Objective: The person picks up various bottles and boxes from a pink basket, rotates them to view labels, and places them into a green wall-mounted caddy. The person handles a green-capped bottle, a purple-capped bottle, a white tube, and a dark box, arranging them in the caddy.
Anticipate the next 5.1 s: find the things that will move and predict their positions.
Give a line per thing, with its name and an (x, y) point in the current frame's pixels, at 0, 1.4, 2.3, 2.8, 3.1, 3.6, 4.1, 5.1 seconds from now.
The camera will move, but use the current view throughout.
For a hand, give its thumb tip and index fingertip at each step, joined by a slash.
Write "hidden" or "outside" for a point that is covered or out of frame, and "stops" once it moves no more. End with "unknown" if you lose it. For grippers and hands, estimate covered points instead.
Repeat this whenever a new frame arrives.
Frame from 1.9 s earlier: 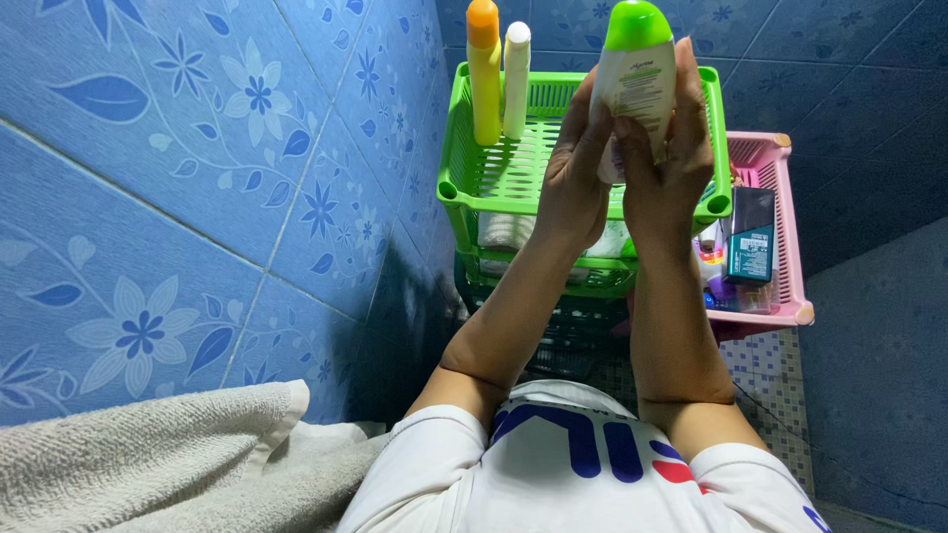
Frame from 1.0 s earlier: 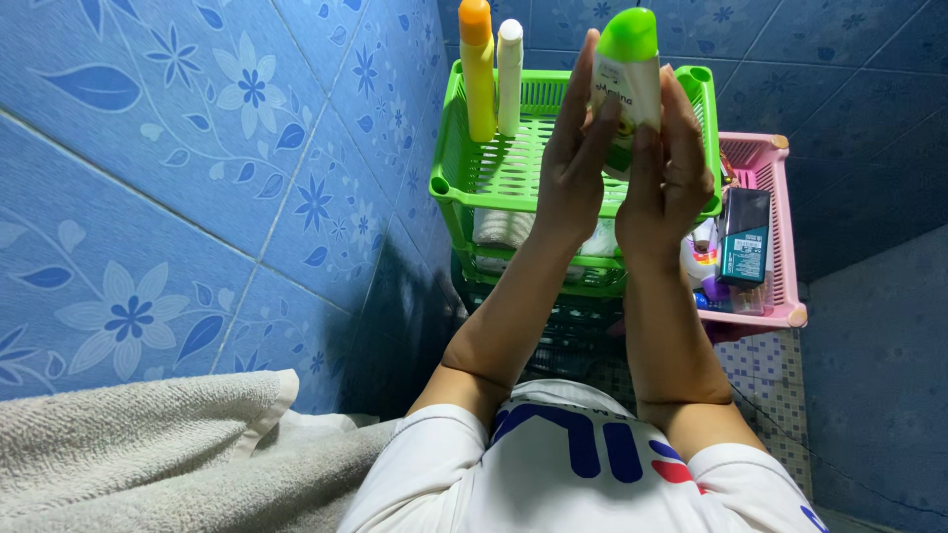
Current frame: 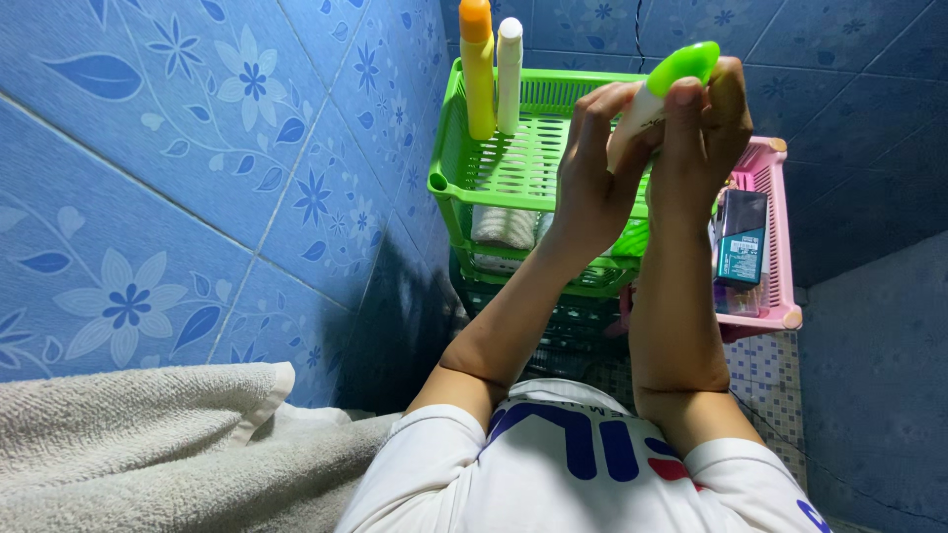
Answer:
white lotion bottle with green cap: (656, 98) (631, 87) (621, 93) (587, 98) (569, 100) (563, 85) (549, 80) (534, 89)
left hand: (647, 135)/(632, 96) (551, 114)/(611, 56) (565, 127)/(597, 75) (566, 102)/(558, 52) (553, 100)/(557, 60) (537, 89)/(541, 66) (523, 91)/(525, 67) (517, 93)/(520, 71)
right hand: (687, 88)/(679, 92) (591, 128)/(685, 46) (613, 90)/(640, 39) (580, 99)/(604, 45) (565, 98)/(575, 57) (547, 93)/(558, 55) (533, 85)/(536, 55) (536, 80)/(526, 4)

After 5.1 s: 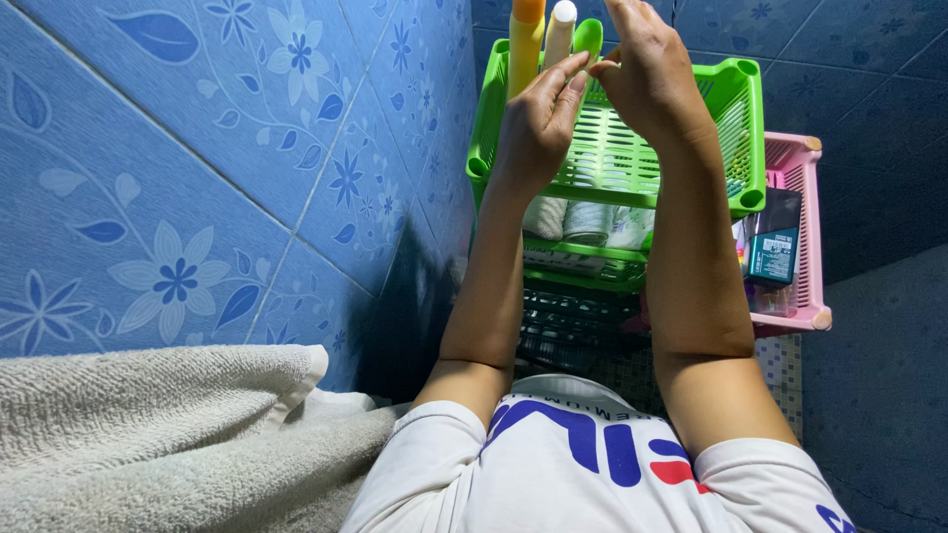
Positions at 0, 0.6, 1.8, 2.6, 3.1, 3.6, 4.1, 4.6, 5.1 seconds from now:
dark box with teal label: (775, 235) (775, 235) (775, 235) (775, 235) (775, 235) (789, 244) (806, 233) stops
left hand: (582, 75)/(584, 53) (592, 85)/(591, 59) (779, 180)/(794, 132) (862, 282)/(859, 221) (793, 284)/(784, 241) (744, 266)/(736, 242) (732, 270)/(735, 247) (731, 278)/(745, 251) (722, 293)/(741, 257)
right hand: (597, 64)/outside (604, 71)/(616, 9) (799, 149)/(811, 118) (858, 242)/(877, 206) (796, 273)/(807, 240) (744, 285)/(777, 249) (773, 273)/(797, 258) (731, 297)/(754, 286) (740, 285)/(747, 271)

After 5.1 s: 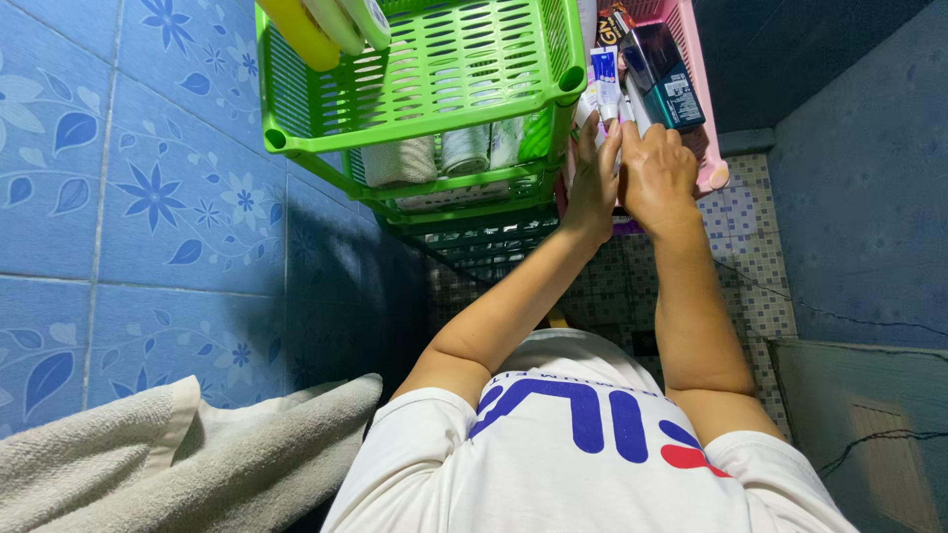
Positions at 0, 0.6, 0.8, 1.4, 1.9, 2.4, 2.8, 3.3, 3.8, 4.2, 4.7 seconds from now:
baby bath bottle with purple cap: (621, 130) (618, 123) (614, 116) (681, 105) (725, 72) (630, 62) (485, 8) (413, 6) (422, 10) (423, 12) outside
left hand: (619, 171)/(621, 124) (635, 132)/(630, 110) (635, 130)/(644, 107) (687, 134)/(681, 72) (716, 137)/(707, 35) (577, 84)/(619, 12) (388, 38)/outside (292, 36)/outside (372, 55)/outside (359, 49)/outside (291, 31)/outside
right hand: (628, 156)/(631, 138) (630, 147)/(639, 140) (646, 151)/(651, 126) (716, 92)/(720, 75) (789, 1)/outside outside (454, 98)/outside (376, 107)/outside outside outside (359, 103)/outside

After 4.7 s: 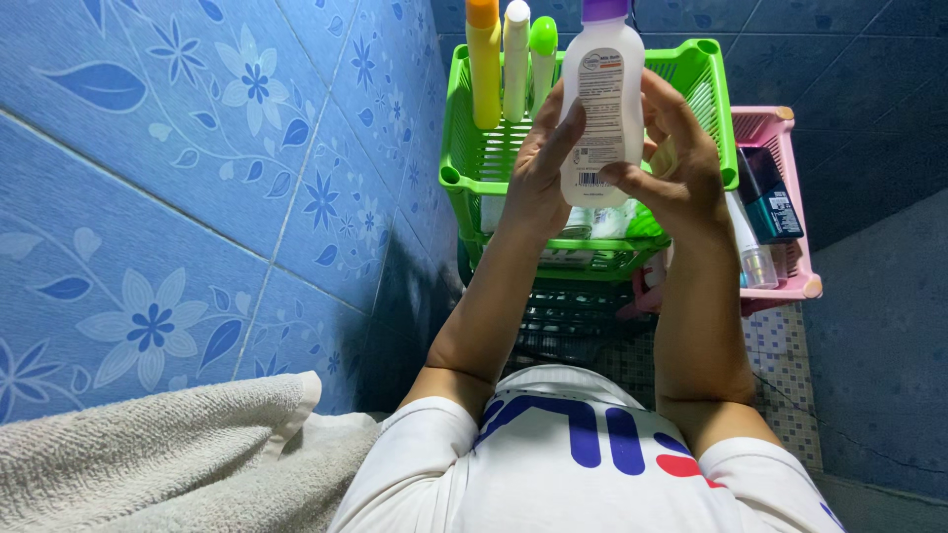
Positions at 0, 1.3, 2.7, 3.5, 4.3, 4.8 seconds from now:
baby bath bottle with purple cap: (601, 101) (658, 133) (621, 106) (648, 135) (623, 117) (651, 140)
left hand: (575, 118)/(589, 66) (644, 194)/(643, 103) (600, 139)/(621, 82) (617, 160)/(634, 107) (586, 124)/(600, 83) (616, 134)/(645, 104)
right hand: (599, 176)/(633, 73) (695, 134)/(678, 79) (597, 199)/(648, 87) (720, 125)/(687, 91) (647, 184)/(641, 95) (711, 126)/(692, 74)

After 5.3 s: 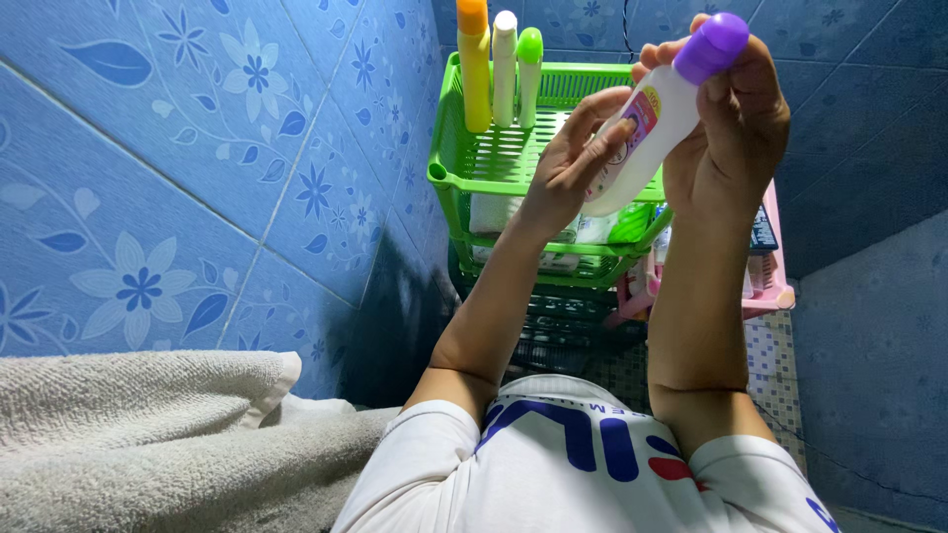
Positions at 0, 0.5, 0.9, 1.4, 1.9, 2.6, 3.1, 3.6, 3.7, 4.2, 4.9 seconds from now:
baby bath bottle with purple cap: (649, 124) (618, 112) (607, 116) (593, 110) (607, 104) (630, 103) (628, 95) (620, 92) (613, 84) (609, 74) (630, 61)
left hand: (617, 135)/(632, 100) (633, 138)/(610, 70) (608, 138)/(617, 80) (614, 131)/(643, 83) (623, 127)/(623, 69) (639, 126)/(627, 63) (645, 118)/(623, 50) (602, 78)/(608, 42) (592, 74)/(599, 41) (601, 75)/(577, 27) (620, 104)/(596, 49)
right hand: (709, 85)/(714, 36) (631, 108)/(669, 62) (639, 110)/(670, 77) (696, 98)/(669, 91) (661, 113)/(674, 78) (709, 111)/(678, 58) (667, 88)/(660, 45) (663, 66)/(648, 35) (649, 77)/(644, 32) (615, 96)/(636, 42) (670, 84)/(672, 32)

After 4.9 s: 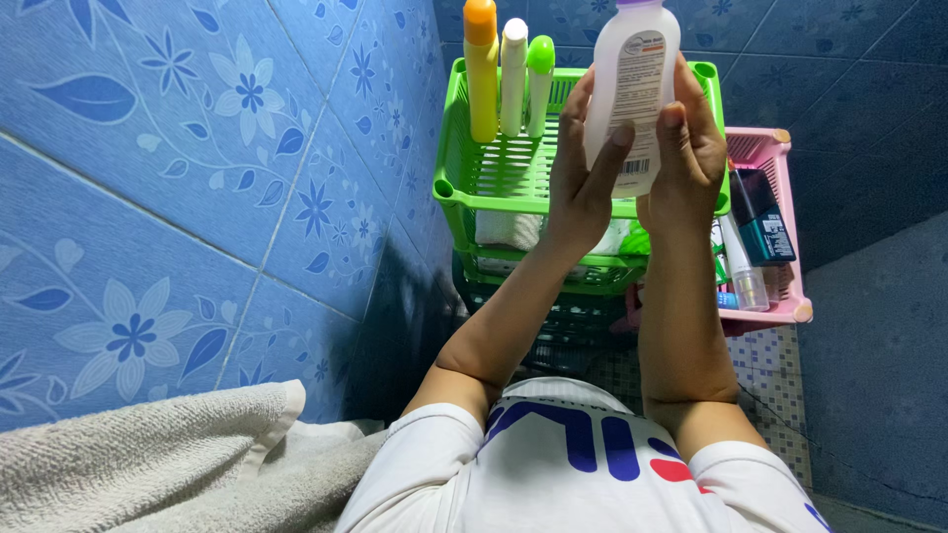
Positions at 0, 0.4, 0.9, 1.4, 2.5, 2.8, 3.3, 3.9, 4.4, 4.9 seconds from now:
baby bath bottle with purple cap: (631, 89) (608, 77) (635, 102) (656, 106) (605, 87) (641, 106) (653, 111) (651, 119) (652, 118) (681, 122)
left hand: (620, 136)/(595, 74) (579, 112)/(571, 61) (599, 128)/(611, 85) (654, 162)/(631, 87) (560, 101)/(612, 78) (611, 136)/(627, 85) (666, 169)/(632, 92) (664, 160)/(629, 86) (661, 155)/(628, 92) (606, 138)/(636, 110)
right hand: (673, 116)/(675, 57) (617, 187)/(659, 72) (670, 144)/(700, 45) (684, 102)/(722, 30) (590, 168)/(667, 51) (640, 112)/(694, 34) (696, 79)/(746, 9) (704, 94)/(728, 40) (663, 113)/(709, 52) (745, 105)/(779, 35)

